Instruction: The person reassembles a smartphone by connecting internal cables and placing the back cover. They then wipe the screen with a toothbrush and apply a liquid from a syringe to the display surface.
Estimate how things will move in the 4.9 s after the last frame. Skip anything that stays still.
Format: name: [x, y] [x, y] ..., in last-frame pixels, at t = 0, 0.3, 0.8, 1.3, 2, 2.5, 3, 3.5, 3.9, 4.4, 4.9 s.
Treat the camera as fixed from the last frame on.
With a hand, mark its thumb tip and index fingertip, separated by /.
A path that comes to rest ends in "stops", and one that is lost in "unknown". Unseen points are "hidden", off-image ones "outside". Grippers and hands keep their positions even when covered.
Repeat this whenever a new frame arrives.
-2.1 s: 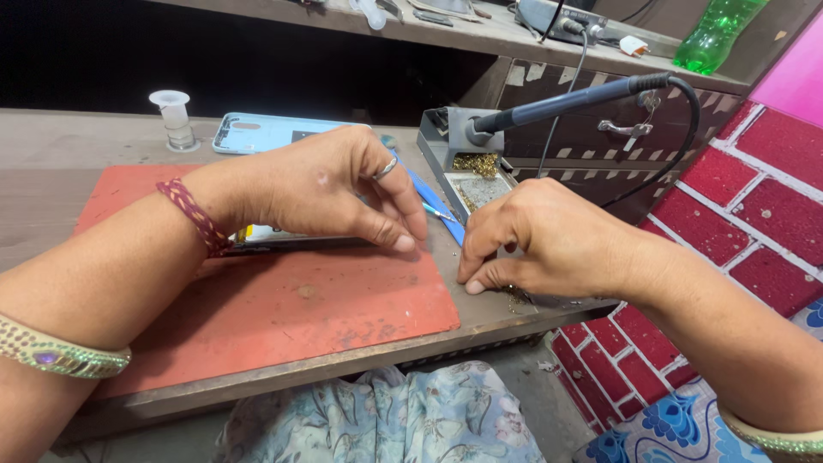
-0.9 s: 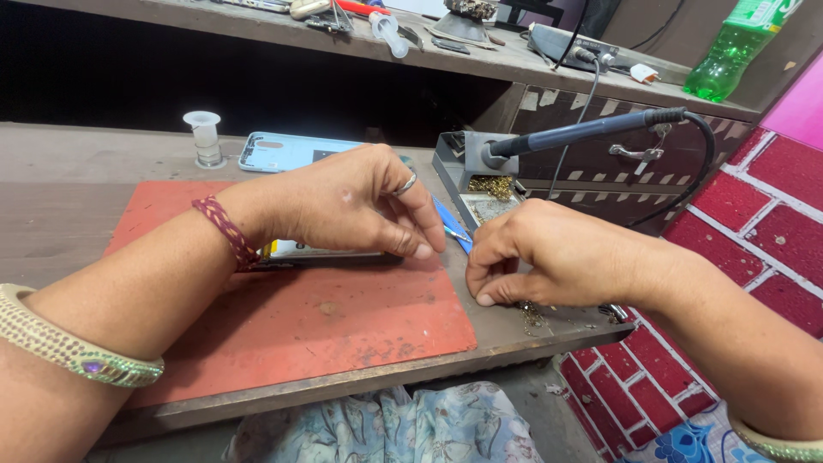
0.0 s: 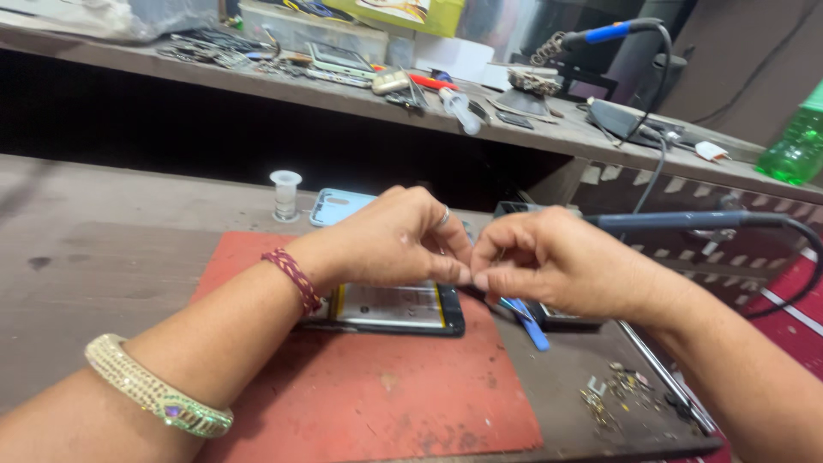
black and teal precision screwdriver: [507, 305] [507, 305] [507, 305] [507, 305] [507, 305] [507, 305] [507, 305] [507, 305] [507, 305] [507, 305] [452, 270]
left hand: [459, 280]/[464, 268] [440, 316]/[450, 283] [429, 285]/[442, 265] [425, 279]/[441, 262] [427, 282]/[441, 264] [428, 283]/[443, 266] [423, 291]/[441, 268] [423, 292]/[444, 269] [422, 294]/[441, 270] [420, 274]/[439, 256] [409, 228]/[426, 220]
right hand: [486, 284]/[478, 278] [466, 306]/[470, 305] [454, 278]/[456, 278] [463, 298]/[461, 290] [458, 303]/[460, 296] [468, 305]/[454, 292] [469, 307]/[456, 295] [469, 304]/[449, 292] [458, 304]/[452, 295] [453, 278]/[448, 277] [457, 286]/[449, 263]

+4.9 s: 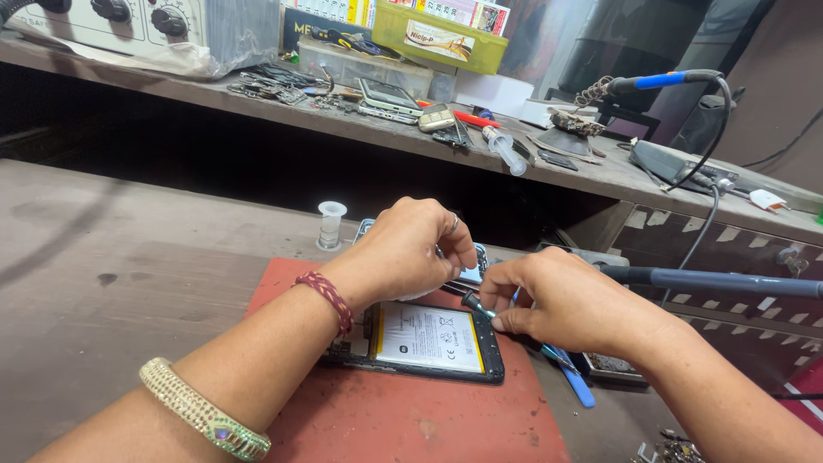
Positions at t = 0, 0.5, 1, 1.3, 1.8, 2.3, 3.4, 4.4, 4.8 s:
black and teal precision screwdriver: [495, 315] [538, 335] stops
left hand: [451, 266]/[468, 260] [435, 267]/[466, 265] [451, 270]/[467, 263] [455, 286]/[467, 279] [468, 307]/[476, 293] [469, 309]/[477, 296] [478, 337]/[486, 328] [483, 325]/[491, 308] [483, 326]/[492, 307]
right hand: [497, 330]/[489, 305] [512, 306]/[504, 284] [489, 299]/[491, 284] [487, 309]/[492, 300] [495, 343]/[485, 328] [499, 349]/[484, 334] [517, 353]/[503, 342] [517, 351]/[495, 338] [517, 354]/[495, 338]

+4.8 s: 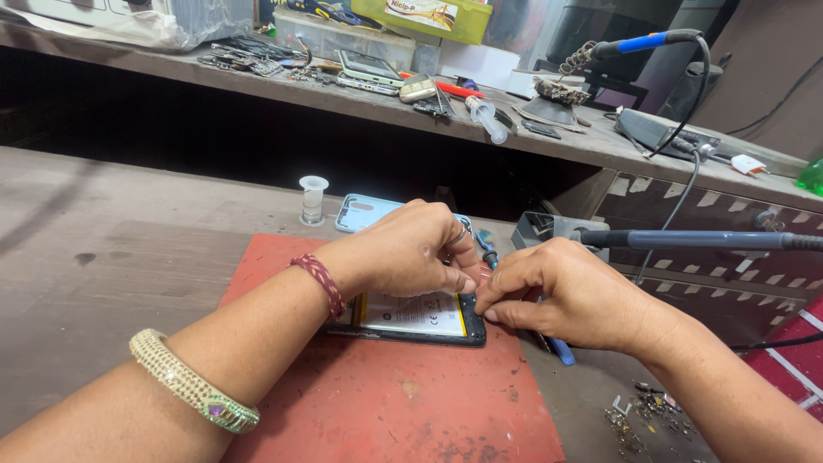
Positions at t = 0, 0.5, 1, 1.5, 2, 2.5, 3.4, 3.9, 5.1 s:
black and teal precision screwdriver: [492, 262] [492, 262] [521, 298] [503, 233] [498, 227] [490, 239] [490, 244] [490, 246] [498, 248]
left hand: [465, 294]/[475, 275] [454, 275]/[473, 271] [457, 272]/[475, 264] [504, 239]/[498, 233] [479, 235]/[485, 224] [443, 298]/[460, 276] [446, 299]/[462, 278] [488, 211]/[493, 220] [494, 248]/[495, 220]
right hand: [498, 320]/[477, 305] [513, 290]/[505, 274] [518, 295]/[536, 287] [505, 241]/[525, 245] [499, 251]/[492, 232] [486, 270]/[488, 253] [486, 273]/[484, 261] [483, 275]/[492, 260] [492, 279]/[495, 267]

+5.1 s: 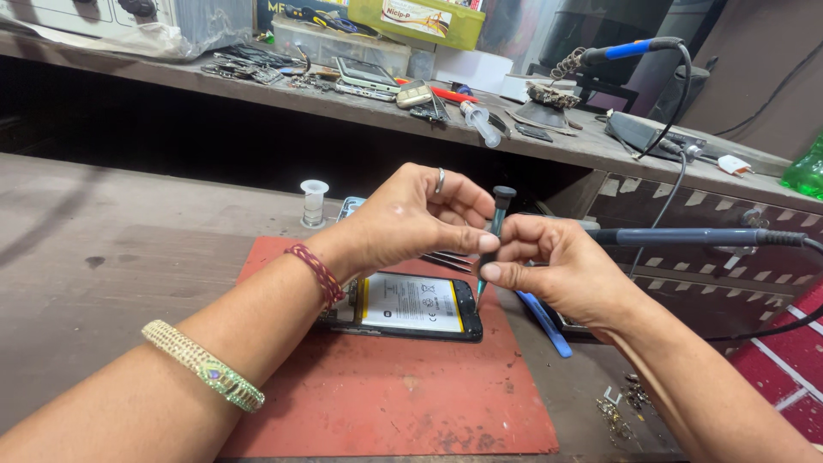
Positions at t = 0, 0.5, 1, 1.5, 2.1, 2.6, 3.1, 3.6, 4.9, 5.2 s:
light blue phone back cover: [352, 208] [352, 208] [352, 208] [352, 208] [352, 208] [352, 208] [352, 208] [352, 208] [409, 169] [426, 167]
black and teal precision screwdriver: [491, 244] [488, 249] [495, 253] [487, 246] [483, 244] [500, 264] [499, 283] stops
left hand: [488, 244]/[488, 218] [493, 251]/[500, 239] [497, 254]/[503, 221] [497, 249]/[505, 197] [480, 252]/[505, 187] [455, 220]/[472, 168] [454, 221]/[464, 188] [451, 217]/[449, 190] [403, 174]/[400, 170] [420, 178]/[434, 170]
right hand: [487, 275]/[489, 264] [487, 278]/[468, 257] [494, 281]/[481, 269] [479, 276]/[491, 270] [473, 278]/[475, 266] [495, 277]/[502, 244] [479, 245]/[484, 221] [451, 249]/[440, 207] [499, 212]/[496, 204] [455, 206]/[445, 189]

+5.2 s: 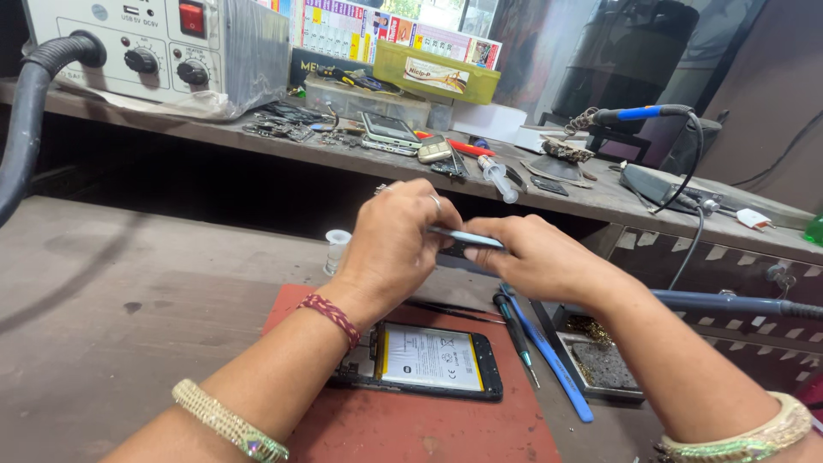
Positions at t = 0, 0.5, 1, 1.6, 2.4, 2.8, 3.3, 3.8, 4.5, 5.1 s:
light blue phone back cover: [453, 237] [455, 242] [453, 258] [460, 273] [442, 259] [441, 267] [436, 274] [430, 277] [430, 279] [445, 287]
blue toothbrush: [545, 351] [545, 351] [545, 345] [537, 288] [486, 291] [494, 276] [492, 289] [498, 293] [497, 299] [501, 254]
left hand: [443, 233]/[456, 227] [446, 214]/[449, 242] [434, 227]/[443, 244] [440, 249]/[454, 246] [413, 230]/[425, 228] [415, 240]/[421, 239] [414, 243]/[422, 247] [411, 242]/[421, 245] [411, 241]/[418, 247] [440, 211]/[446, 251]
right hand: [475, 259]/[465, 242] [484, 278]/[480, 263] [536, 328]/[549, 322] [525, 267]/[534, 268] [487, 286]/[491, 285] [492, 273]/[499, 270] [483, 285]/[485, 274] [482, 285]/[490, 288] [483, 291]/[487, 294] [485, 245]/[496, 249]

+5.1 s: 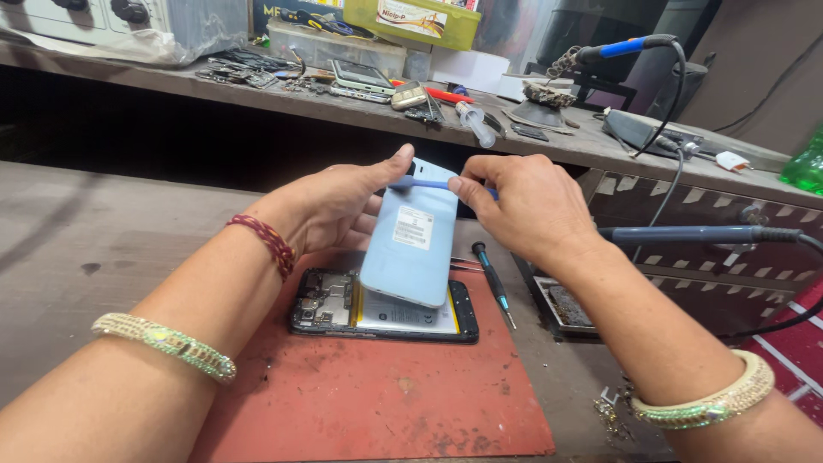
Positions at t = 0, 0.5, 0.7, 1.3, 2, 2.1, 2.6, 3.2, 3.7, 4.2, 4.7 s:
light blue phone back cover: [413, 231] [394, 244] [391, 243] [370, 218] [399, 237] [398, 238] [415, 227] [469, 239] [456, 237] [474, 211] [404, 207]
blue toothbrush: [463, 188] [452, 178] [473, 170] [511, 207] [509, 255] [511, 254] [551, 293] stops
left hand: [405, 151]/[416, 196] [411, 208]/[420, 201] [408, 204]/[420, 201] [373, 179]/[390, 170] [407, 184]/[417, 188] [405, 183]/[415, 189] [404, 168]/[412, 180] [404, 178]/[397, 158] [394, 184]/[405, 166] [405, 175]/[414, 172] [354, 154]/[356, 155]
right hand: [452, 185]/[466, 189] [456, 192]/[466, 201] [468, 182]/[481, 189] [506, 211]/[508, 208] [490, 261]/[489, 240] [483, 257]/[495, 242] [470, 158]/[452, 147] [419, 245]/[457, 138] [441, 263]/[420, 199] [458, 187]/[416, 172] [479, 230]/[455, 223]

